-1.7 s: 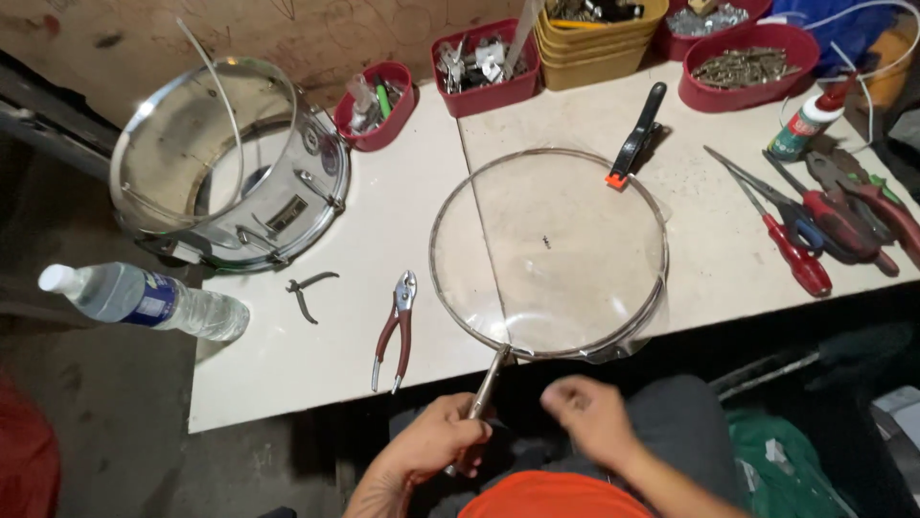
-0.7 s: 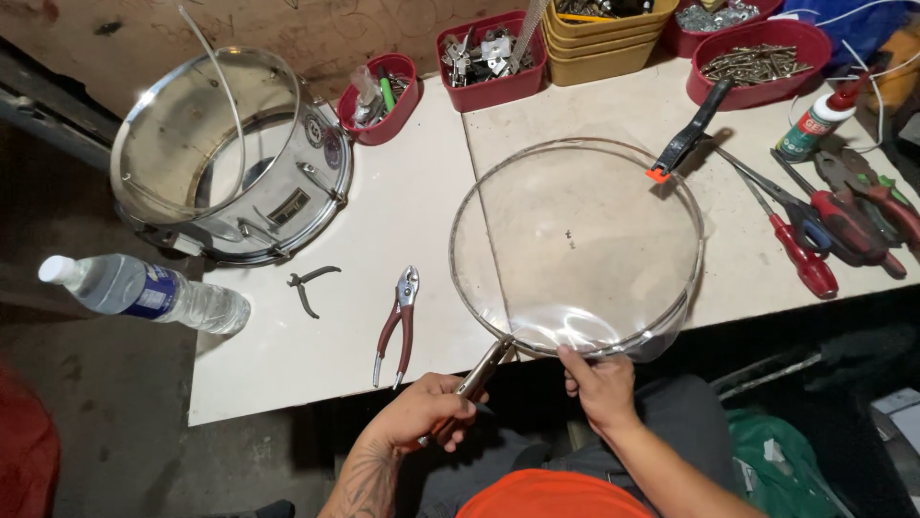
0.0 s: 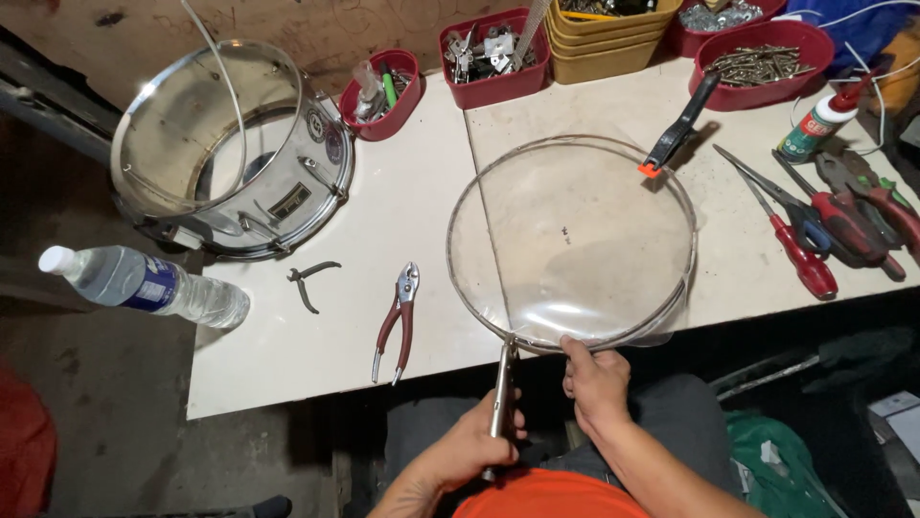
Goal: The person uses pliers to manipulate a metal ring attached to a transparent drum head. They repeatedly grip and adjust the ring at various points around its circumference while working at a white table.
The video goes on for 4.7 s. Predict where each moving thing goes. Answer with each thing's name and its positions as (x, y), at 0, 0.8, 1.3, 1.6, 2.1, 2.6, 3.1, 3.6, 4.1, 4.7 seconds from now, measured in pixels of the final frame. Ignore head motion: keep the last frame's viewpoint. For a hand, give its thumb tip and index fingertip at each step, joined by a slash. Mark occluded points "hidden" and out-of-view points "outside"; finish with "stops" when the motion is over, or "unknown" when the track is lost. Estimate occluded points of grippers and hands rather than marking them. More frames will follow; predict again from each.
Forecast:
silver locking pliers: (500, 399) (538, 404) (541, 404) (543, 404) (544, 406) (519, 404) (523, 389) (534, 391) (537, 391) (547, 398)
red-handled slip-joint pliers: (401, 314) (401, 314) (401, 314) (401, 314) (401, 314) (401, 314) (401, 314) (403, 313) (419, 345) (475, 380)
left hand: (510, 458)/(522, 402) (537, 460)/(548, 425) (547, 456)/(553, 433) (547, 454)/(551, 440) (556, 440)/(547, 439) (530, 438)/(521, 435) (527, 412)/(525, 413) (453, 341)/(409, 302) (433, 369)/(410, 385) (471, 415)/(492, 395)
right hand: (565, 336)/(576, 363) (562, 335)/(565, 358) (562, 336)/(565, 362) (562, 336)/(566, 362) (562, 336)/(564, 358) (580, 386)/(574, 390) (515, 471)/(482, 471) (511, 472)/(512, 477) (509, 470)/(523, 479) (514, 472)/(538, 480)

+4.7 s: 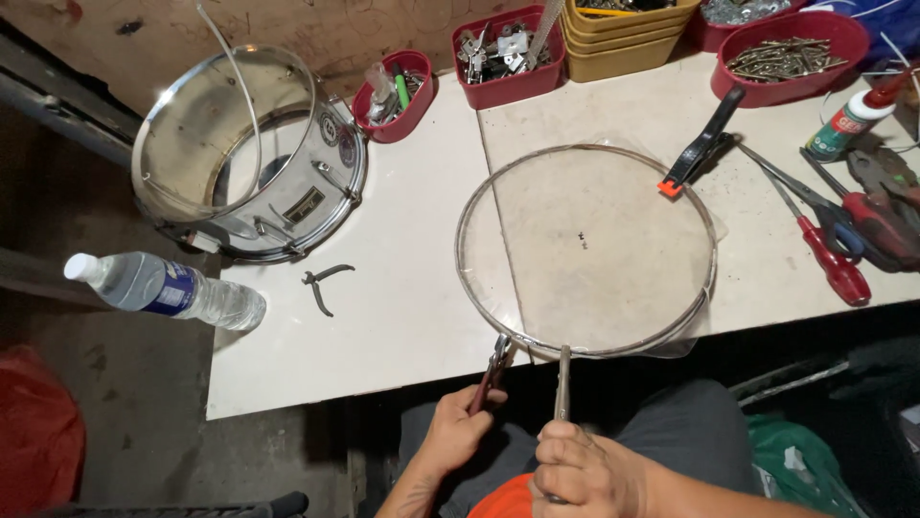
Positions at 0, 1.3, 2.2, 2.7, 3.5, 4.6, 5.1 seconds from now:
silver locking pliers: (561, 406) (556, 407) (550, 405) (543, 401) stops
red-handled slip-joint pliers: (487, 384) (491, 381) (493, 379) (495, 380) (500, 384) (519, 387) (475, 382)
left hand: (483, 419)/(504, 399) (483, 417)/(506, 402) (486, 417)/(495, 417) (487, 418)/(502, 413) (496, 423)/(507, 419) (529, 419)/(509, 429) (468, 414)/(475, 420)
right hand: (527, 481)/(551, 490) (523, 477)/(544, 497) (512, 472)/(533, 490) (505, 469)/(530, 486) (503, 462)/(524, 475) (503, 461)/(521, 470) (505, 460)/(517, 469)

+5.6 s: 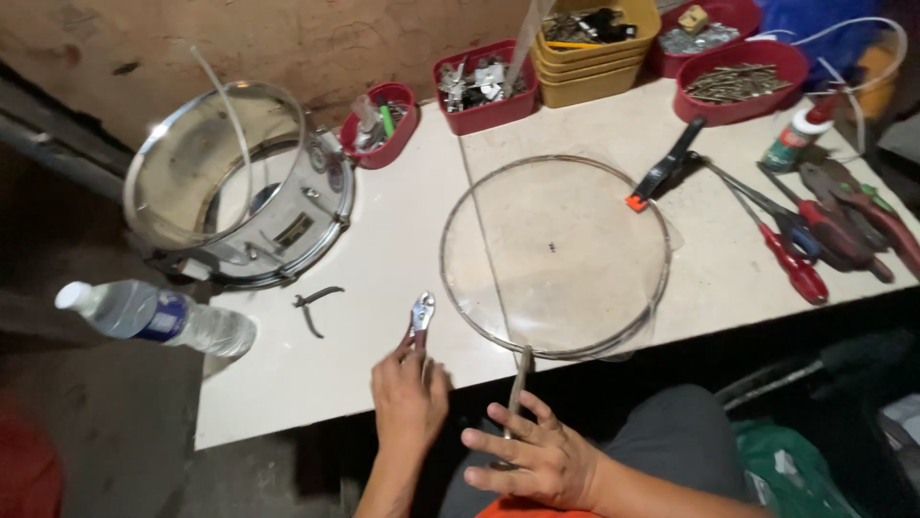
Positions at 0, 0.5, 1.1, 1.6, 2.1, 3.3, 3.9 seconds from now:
clear drum head with metal ring and spring clamp: (555, 256) (548, 257) (543, 271) (545, 268) (546, 264) (550, 265) (556, 260)
silver locking pliers: (515, 404) (496, 401) (450, 407) (452, 407) (462, 409) (517, 427) (523, 423)
left hand: (437, 367)/(423, 349) (500, 434)/(516, 425) (439, 450)/(454, 442) (449, 445)/(446, 440) (466, 442)/(454, 442) (514, 493)/(530, 448) (525, 483)/(526, 460)
right hand: (496, 481)/(467, 473) (493, 503)/(485, 472) (567, 382)/(566, 359) (558, 371)/(566, 369) (543, 367)/(546, 370) (550, 349)/(570, 367) (550, 350)/(563, 375)

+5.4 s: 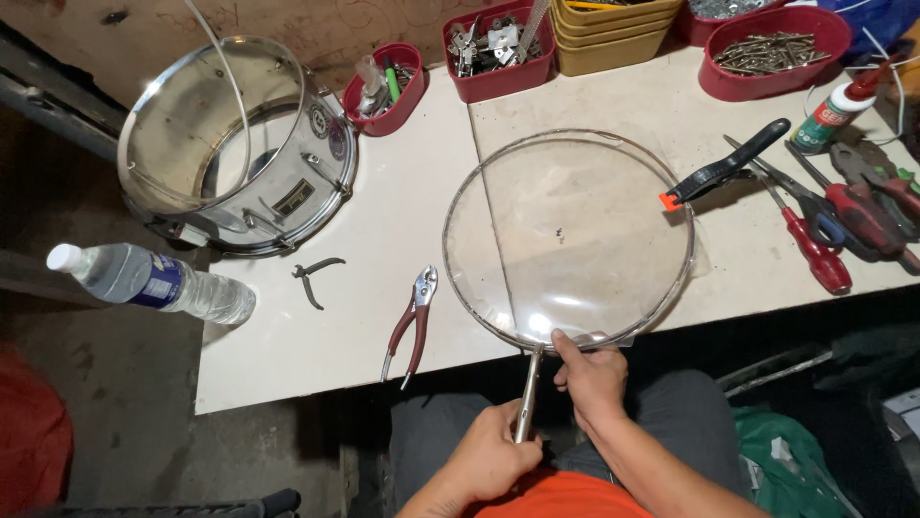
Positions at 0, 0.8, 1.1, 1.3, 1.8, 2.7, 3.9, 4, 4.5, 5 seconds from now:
silver locking pliers: (526, 404) (522, 395) (529, 390) (531, 390) (540, 386) (542, 395) stops
red-handled slip-joint pliers: (417, 317) (417, 317) (417, 317) (417, 317) (420, 336) (482, 377) (490, 376) (490, 376) (496, 378) (502, 382)
left hand: (536, 444)/(528, 440) (529, 424)/(516, 431) (539, 405)/(535, 417) (535, 380)/(507, 424) (425, 356)/(413, 344) (481, 418)/(499, 391) (481, 416)/(493, 416) (481, 416)/(489, 417) (487, 419)/(501, 417) (492, 422)/(499, 424)
right hand: (554, 332)/(557, 368) (532, 460)/(542, 438) (524, 465)/(495, 462) (513, 471)/(497, 468) (514, 449)/(519, 461) (510, 465)/(520, 481) (521, 485)/(517, 478) (517, 483)/(516, 478) (509, 467)/(516, 473) (506, 462)/(514, 471)

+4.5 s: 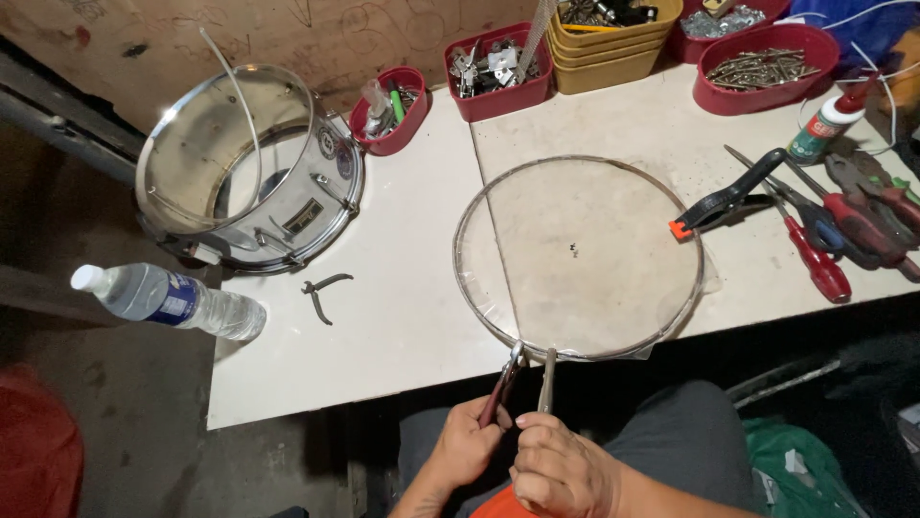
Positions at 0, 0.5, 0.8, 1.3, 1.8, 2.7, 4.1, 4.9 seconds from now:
silver locking pliers: (545, 407) (542, 407) (540, 410) (540, 408) (538, 406) (505, 397) (510, 420) (534, 414)
red-handled slip-joint pliers: (500, 388) (506, 393) (509, 398) (515, 398) (478, 393) (422, 325) stops
left hand: (492, 430)/(506, 429) (497, 433)/(504, 435) (501, 437)/(516, 424) (517, 438)/(513, 441) (464, 437)/(470, 433) (501, 435)/(517, 427) (509, 483)/(522, 435) (532, 480)/(544, 424)
right hand: (514, 477)/(521, 483) (510, 472)/(518, 481) (508, 479)/(513, 483) (511, 487)/(511, 480) (512, 478)/(507, 472) (484, 477)/(466, 455) (570, 338)/(574, 356) (569, 339)/(576, 356)

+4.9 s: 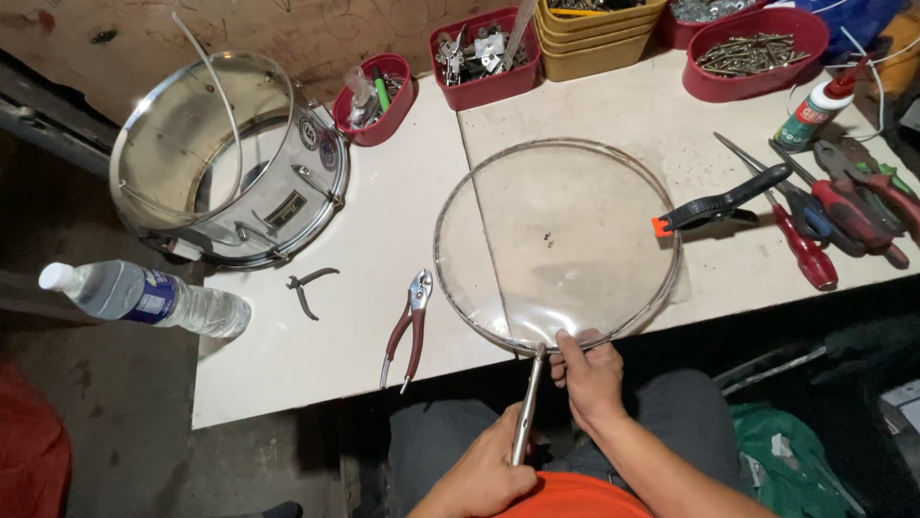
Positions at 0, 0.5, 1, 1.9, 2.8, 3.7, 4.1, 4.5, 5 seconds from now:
left hand: (524, 474)/(536, 418) (534, 467)/(528, 454) (538, 461)/(531, 451) (525, 458)/(518, 452) (527, 469)/(531, 453) (535, 456)/(519, 456) (527, 454)/(511, 450) (520, 424)/(516, 433) (438, 359)/(390, 328)
right hand: (561, 332)/(568, 349) (560, 332)/(567, 348) (558, 333)/(560, 345) (553, 341)/(547, 363) (551, 343)/(550, 363) (549, 342)/(551, 361) (552, 365)/(548, 380) (525, 495)/(493, 474) (513, 466)/(502, 489)

